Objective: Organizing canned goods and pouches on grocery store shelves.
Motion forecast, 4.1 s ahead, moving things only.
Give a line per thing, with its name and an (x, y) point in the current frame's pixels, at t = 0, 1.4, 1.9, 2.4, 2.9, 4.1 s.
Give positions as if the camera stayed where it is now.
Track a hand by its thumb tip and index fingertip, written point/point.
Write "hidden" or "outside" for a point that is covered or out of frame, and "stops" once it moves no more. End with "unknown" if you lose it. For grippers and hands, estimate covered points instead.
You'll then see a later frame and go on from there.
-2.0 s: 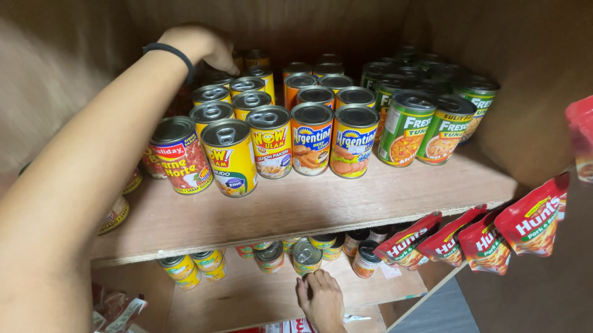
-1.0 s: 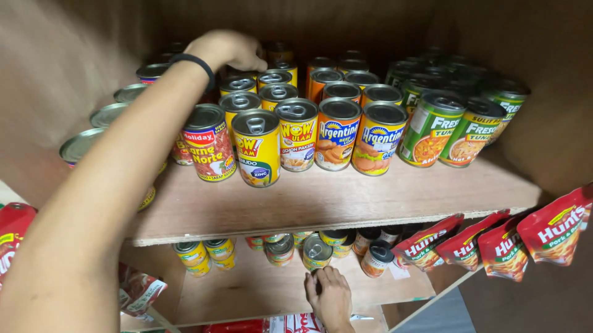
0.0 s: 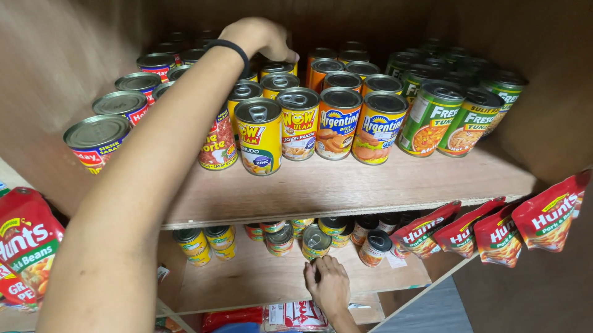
left hand: (296, 60)/(277, 49) (301, 75)/(280, 60) (298, 84)/(277, 69) (323, 84)/(297, 69) (306, 123)/(302, 82) (337, 54)/(334, 49)

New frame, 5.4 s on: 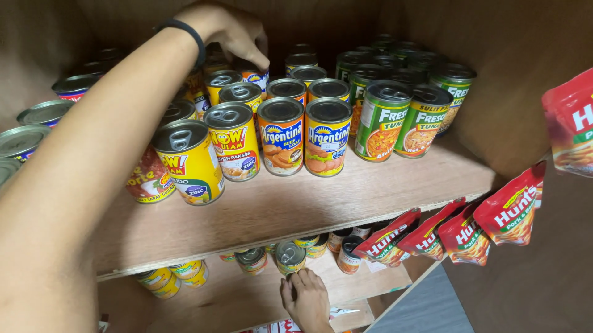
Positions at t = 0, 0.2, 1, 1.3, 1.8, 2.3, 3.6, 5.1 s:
orange Argentina beef loaf can: (254, 75) (256, 73) (260, 64) (260, 64) (260, 64) (260, 64) hidden hidden
yellow Argentina meat loaf can: (328, 92) (328, 92) (328, 92) (328, 92) (328, 92) (328, 92) (328, 92) (298, 86)
yellow Argentina meat loaf can: (308, 76) (308, 76) (308, 76) (308, 76) (308, 76) (305, 69) (324, 69) (324, 69)
left hand: (267, 70)/(262, 66) (270, 70)/(264, 61) (308, 64)/(288, 46) (317, 50)/(306, 48) (334, 52)/(319, 46) (341, 60)/(323, 59) (316, 86)/(305, 77) (322, 92)/(308, 79)

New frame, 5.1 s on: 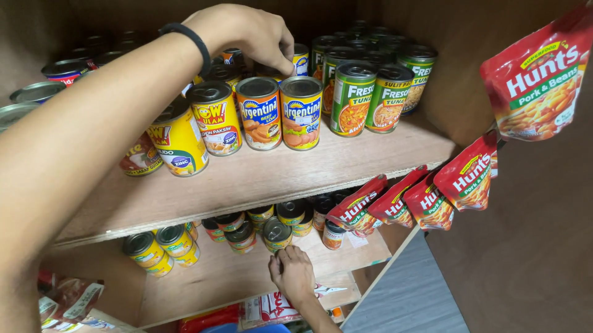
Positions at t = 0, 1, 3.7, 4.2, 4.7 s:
yellow Argentina meat loaf can: (273, 73) (297, 77) stops
left hand: (294, 77)/(282, 66) (363, 30)/(348, 26) unknown
right hand: (272, 259)/(279, 263) (272, 258)/(277, 260) (260, 272)/(266, 269) stops

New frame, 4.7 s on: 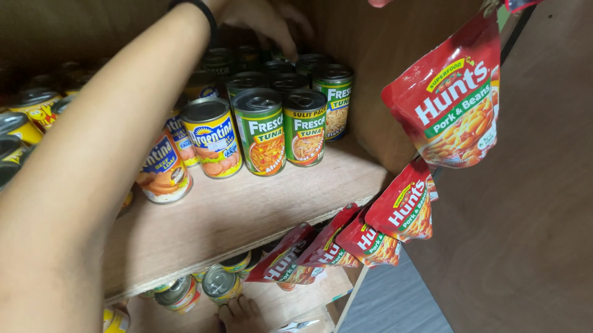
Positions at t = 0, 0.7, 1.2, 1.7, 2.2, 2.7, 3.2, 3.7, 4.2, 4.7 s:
green Fresca tuna afritada can: (261, 132) (261, 132) (261, 132) (261, 132) (261, 132) (261, 132) (261, 132) (261, 119) (252, 112) (252, 112)
left hand: (293, 58)/(307, 36) (307, 76)/(322, 49) (301, 76)/(293, 62) (280, 69)/(265, 59) (283, 81)/(268, 78) (285, 73)/(267, 59) (295, 70)/(273, 63) (270, 109)/(268, 81) (282, 108)/(306, 75) (284, 104)/(302, 57)
right hand: (219, 315)/(227, 310) (222, 315)/(230, 311) (221, 317)/(228, 313) (223, 315)/(231, 311) (225, 312)/(233, 311) (227, 309)/(234, 308) (229, 308)/(235, 309) (225, 309)/(232, 311) (227, 307)/(234, 310) (229, 305)/(236, 307)

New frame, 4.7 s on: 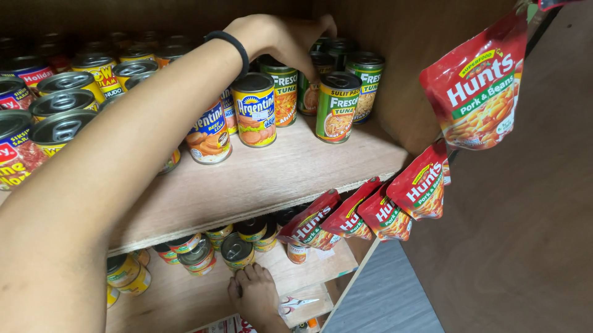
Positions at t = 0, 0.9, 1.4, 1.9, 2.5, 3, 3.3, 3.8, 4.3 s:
green Fresca Sulit Pack tuna can: (337, 107) (314, 101) (309, 96) stops
green Fresca tuna flakes can: (365, 85) (365, 85) (354, 86) (336, 91) stops
Wow Ulam lechon paksiw can: (150, 153) (150, 153) (150, 153) (150, 153) (150, 153) (158, 139) stops
yellow Wow Ulam menudo can: (102, 181) (102, 181) (102, 181) (102, 181) (102, 181) (102, 181) (97, 166) (105, 148) (105, 143)
red Holiday Carne Norte can: hidden hidden hidden (12, 164) (12, 164) (12, 164) (12, 164) (12, 164) (39, 164)
left hand: (308, 88)/(329, 42) (333, 92)/(332, 64) (356, 63)/(355, 54) (110, 134)/(81, 118) (143, 133)/(128, 107) (155, 122)/(139, 107) (102, 149)/(94, 116) (118, 139)/(95, 107) (14, 150)/outside
right hand: (233, 281)/(239, 283) (237, 276)/(243, 277) stops

